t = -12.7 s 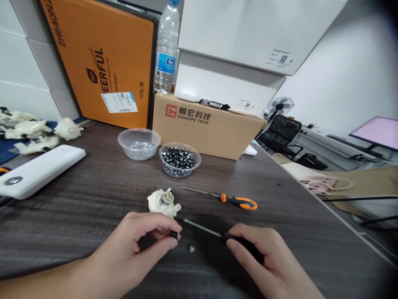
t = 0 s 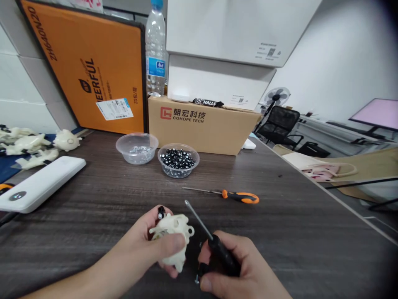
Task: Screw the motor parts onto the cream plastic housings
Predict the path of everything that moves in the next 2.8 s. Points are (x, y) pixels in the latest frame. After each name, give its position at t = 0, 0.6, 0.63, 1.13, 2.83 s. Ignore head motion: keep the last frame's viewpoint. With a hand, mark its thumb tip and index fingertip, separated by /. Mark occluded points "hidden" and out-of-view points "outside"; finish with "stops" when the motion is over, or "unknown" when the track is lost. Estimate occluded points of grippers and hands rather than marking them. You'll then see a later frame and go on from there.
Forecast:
black-handled screwdriver: (215, 243) (217, 239) (217, 238) (219, 238) (211, 269)
small black plastic part: (201, 272) (203, 264) (203, 263) (204, 259) hidden
left hand: (186, 233)/(178, 226) (188, 282)/(178, 228) (188, 277)/(176, 226) (188, 290)/(172, 231) unknown
right hand: (198, 284)/(204, 270) (200, 273)/(209, 262) (201, 272)/(209, 261) (203, 268)/(208, 263) outside/(189, 290)

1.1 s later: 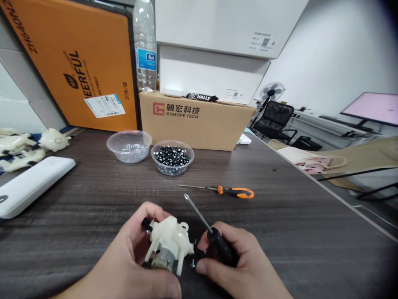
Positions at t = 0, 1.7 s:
black-handled screwdriver: (213, 234) (203, 268)
right hand: (197, 265)/(203, 259) outside/(181, 290)

